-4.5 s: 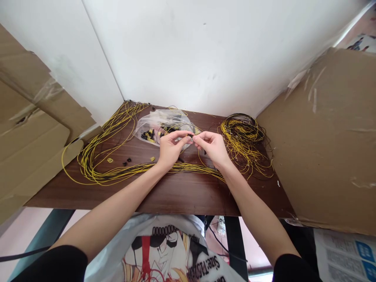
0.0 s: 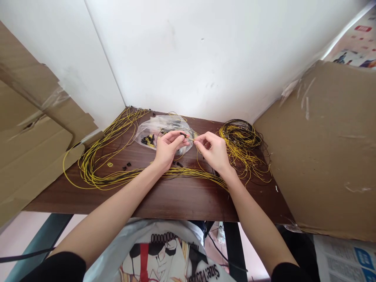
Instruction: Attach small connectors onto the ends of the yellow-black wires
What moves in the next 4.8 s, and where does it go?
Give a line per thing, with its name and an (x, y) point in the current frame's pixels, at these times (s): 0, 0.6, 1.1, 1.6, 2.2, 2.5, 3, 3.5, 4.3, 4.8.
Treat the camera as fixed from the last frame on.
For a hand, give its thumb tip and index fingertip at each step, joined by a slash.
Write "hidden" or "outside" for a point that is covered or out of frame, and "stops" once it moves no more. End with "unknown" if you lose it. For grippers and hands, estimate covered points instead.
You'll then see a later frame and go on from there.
small black connector: (184, 136) (184, 136) (185, 137) (184, 136) (182, 136) (180, 141) (179, 143) (180, 143) (190, 141) (191, 141)
left hand: (186, 138)/(185, 134) (186, 137)/(185, 134) (187, 139)/(184, 138) (185, 136)/(183, 133) (185, 136)/(183, 127) (192, 141)/(192, 141) (192, 141)/(188, 141) (193, 143)/(191, 142) (192, 141)/(192, 138) (193, 142)/(193, 139)
right hand: (196, 142)/(195, 144) (196, 144)/(195, 142) (195, 143)/(192, 140) (193, 143)/(192, 140) (194, 141)/(194, 144) (195, 140)/(196, 143) (200, 137)/(202, 132) (193, 141)/(194, 143) (196, 140)/(195, 143) (194, 144)/(194, 148)

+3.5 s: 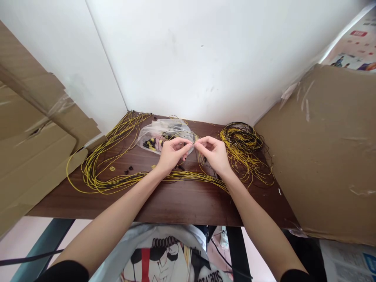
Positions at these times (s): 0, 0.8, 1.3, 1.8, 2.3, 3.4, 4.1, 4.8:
small black connector: (182, 146) (191, 144) (193, 144) stops

